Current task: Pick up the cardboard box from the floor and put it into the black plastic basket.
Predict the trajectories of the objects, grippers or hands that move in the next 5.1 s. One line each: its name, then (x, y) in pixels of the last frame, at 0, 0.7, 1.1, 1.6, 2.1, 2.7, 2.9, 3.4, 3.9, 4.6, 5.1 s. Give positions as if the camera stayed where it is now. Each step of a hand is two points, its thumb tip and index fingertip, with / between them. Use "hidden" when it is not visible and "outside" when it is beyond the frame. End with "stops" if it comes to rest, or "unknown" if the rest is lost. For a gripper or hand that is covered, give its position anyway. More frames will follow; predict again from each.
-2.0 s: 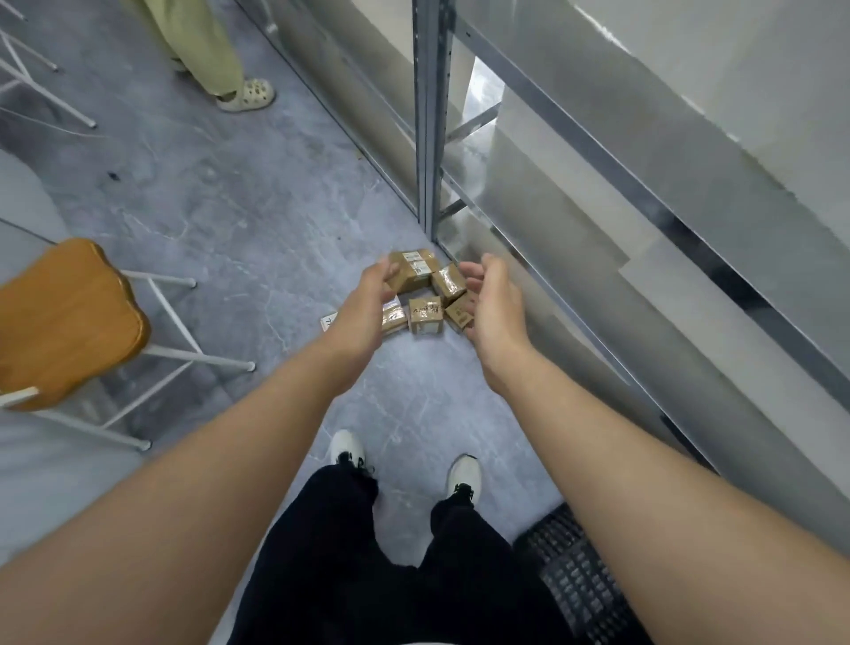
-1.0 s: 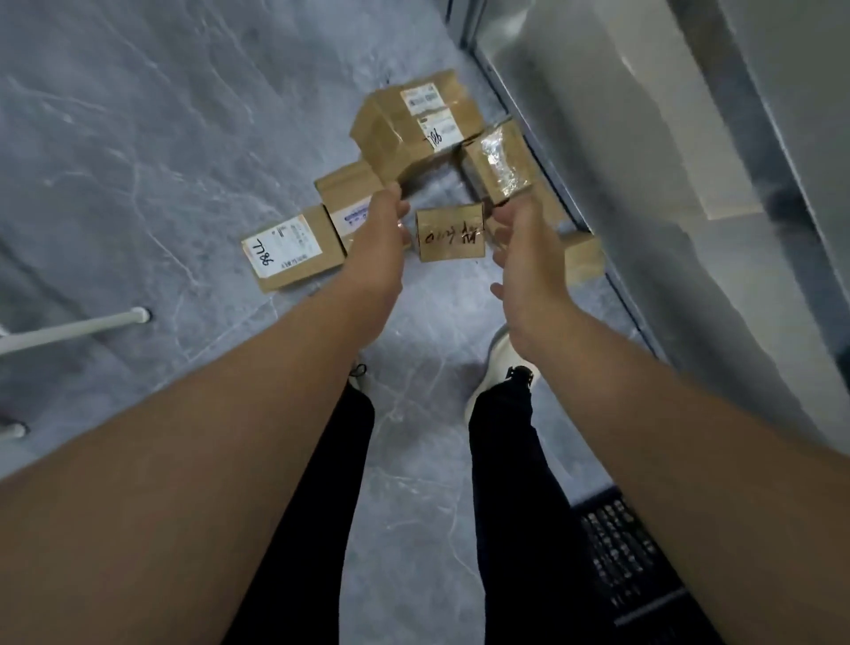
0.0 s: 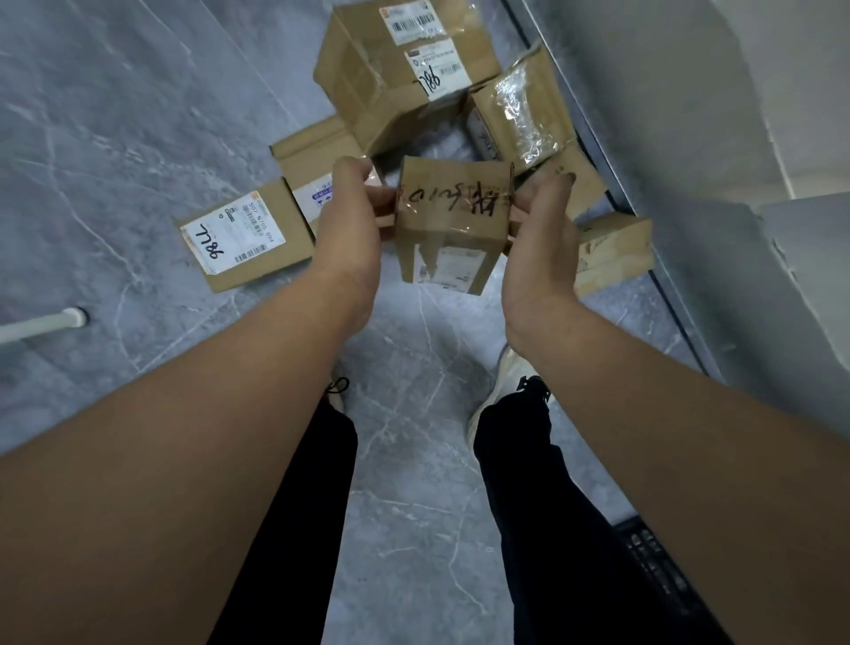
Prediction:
cardboard box with torn white label: (453, 222) outside hidden hidden hidden hidden hidden hidden hidden hidden hidden

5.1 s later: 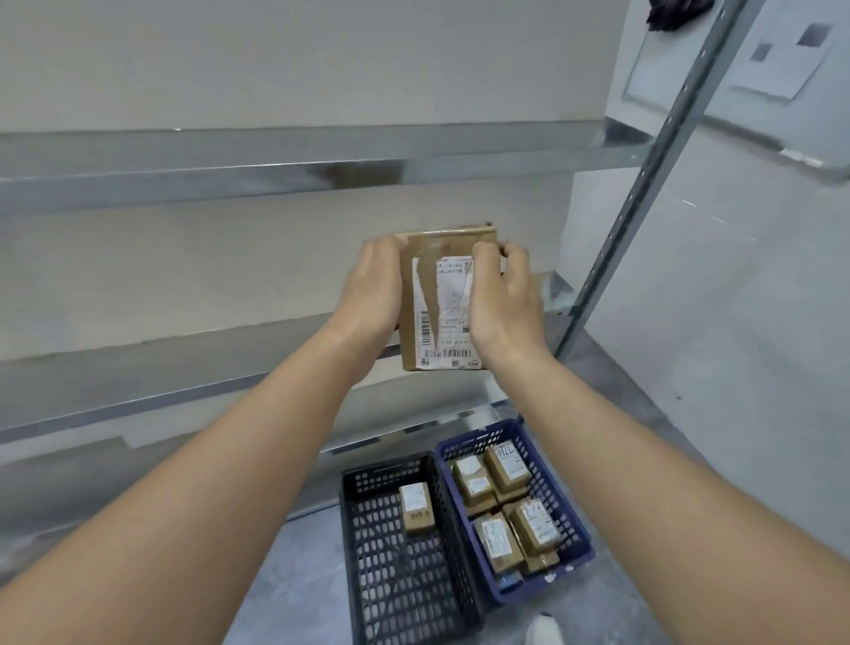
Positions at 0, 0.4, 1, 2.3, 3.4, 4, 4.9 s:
cardboard box with torn white label: (446, 299) (499, 353) (467, 455) (426, 563) (429, 571) (437, 569) (437, 569)
left hand: (393, 240)/(432, 259) (461, 315)/(473, 333) (435, 436)/(450, 447) (402, 551)/(418, 556) (413, 559)/(424, 567) (414, 506)/(424, 511) (375, 357)/(373, 352)
right hand: (486, 241)/(482, 247) (512, 312)/(500, 321) (481, 427)/(478, 436) (429, 544)/(433, 549) (433, 546)/(427, 569) (433, 499)/(427, 511) (446, 347)/(430, 347)

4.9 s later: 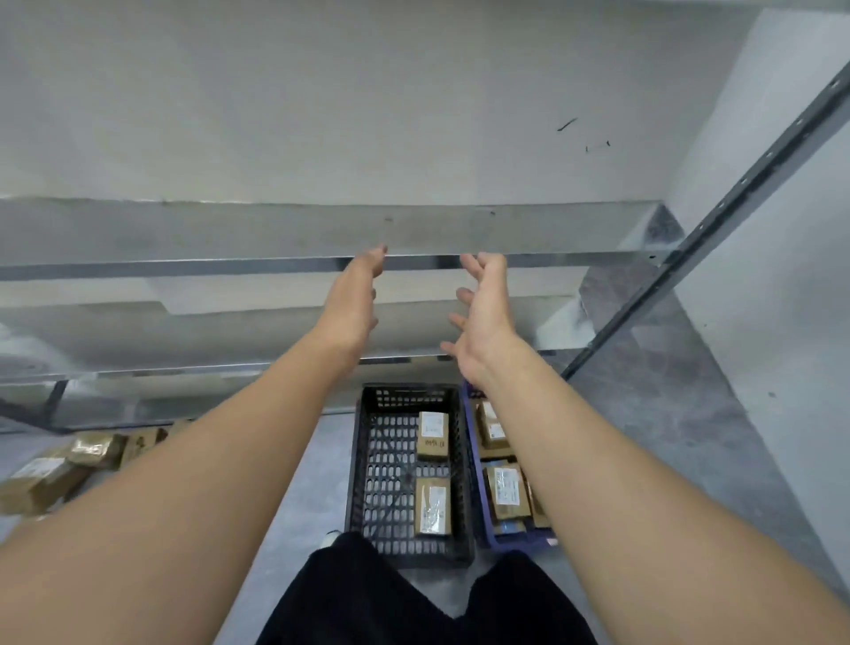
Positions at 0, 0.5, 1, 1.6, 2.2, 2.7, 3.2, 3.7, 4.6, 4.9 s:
left hand: (377, 249)/(382, 246) outside unknown
right hand: (478, 257)/(460, 255) outside unknown

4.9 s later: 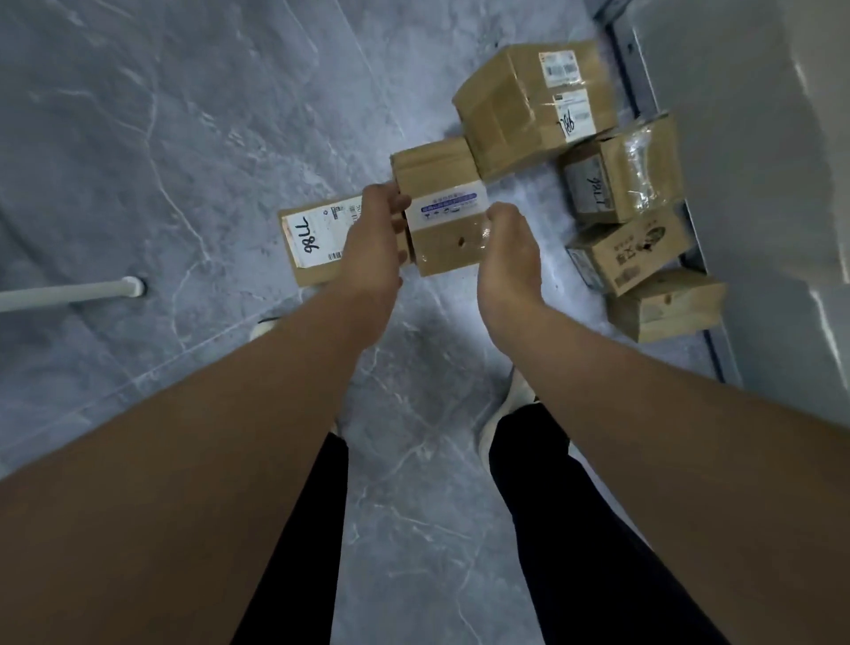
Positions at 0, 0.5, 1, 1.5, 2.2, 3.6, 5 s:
cardboard box with purple-printed tape and blue-cornered label: (442, 206) (443, 204) (443, 237) (429, 255) (414, 73) hidden hidden
left hand: (389, 192)/(426, 208) (424, 190)/(454, 199) (405, 208)/(439, 223) (360, 229)/(399, 243) outside/(227, 72) unknown
right hand: (497, 206)/(471, 225) (497, 204)/(476, 209) (498, 232)/(472, 242) (502, 286)/(479, 285) (603, 153)/(538, 100) unknown

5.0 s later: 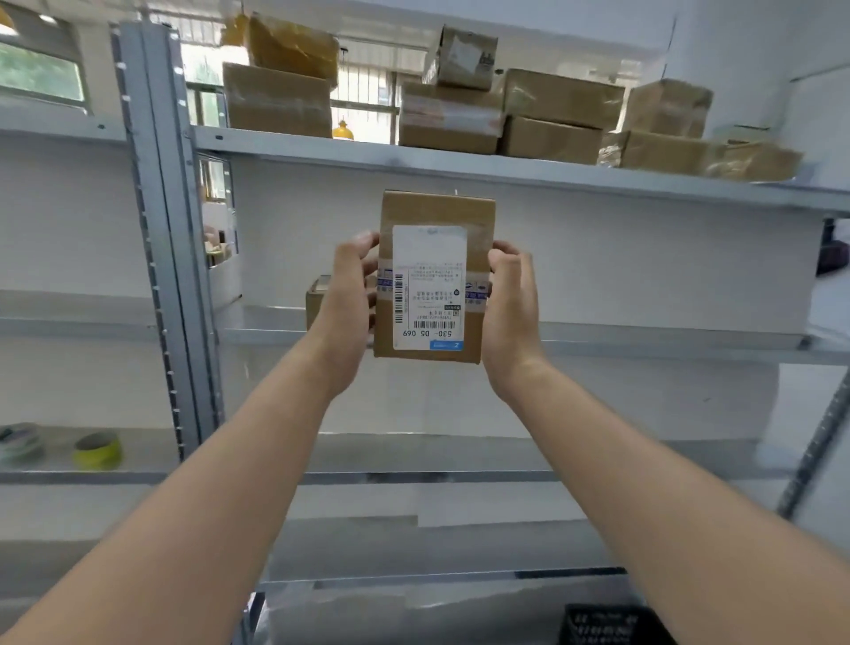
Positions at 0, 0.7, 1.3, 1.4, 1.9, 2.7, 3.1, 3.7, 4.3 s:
cardboard box with purple-printed tape and blue-cornered label: (433, 277) outside outside outside (756, 427) (734, 502) (694, 560) (645, 632) outside
left hand: (365, 230)/(413, 238) (820, 308)/outside (848, 376)/outside (819, 375)/outside (715, 391)/(740, 404) (693, 478)/(707, 488) (664, 541)/(670, 548) (621, 617)/(635, 629) (607, 636)/outside
right hand: (492, 255)/(478, 251) outside outside outside (794, 408)/(777, 408) (751, 482)/(735, 486) (711, 541)/(695, 550) (662, 626)/(653, 634) outside

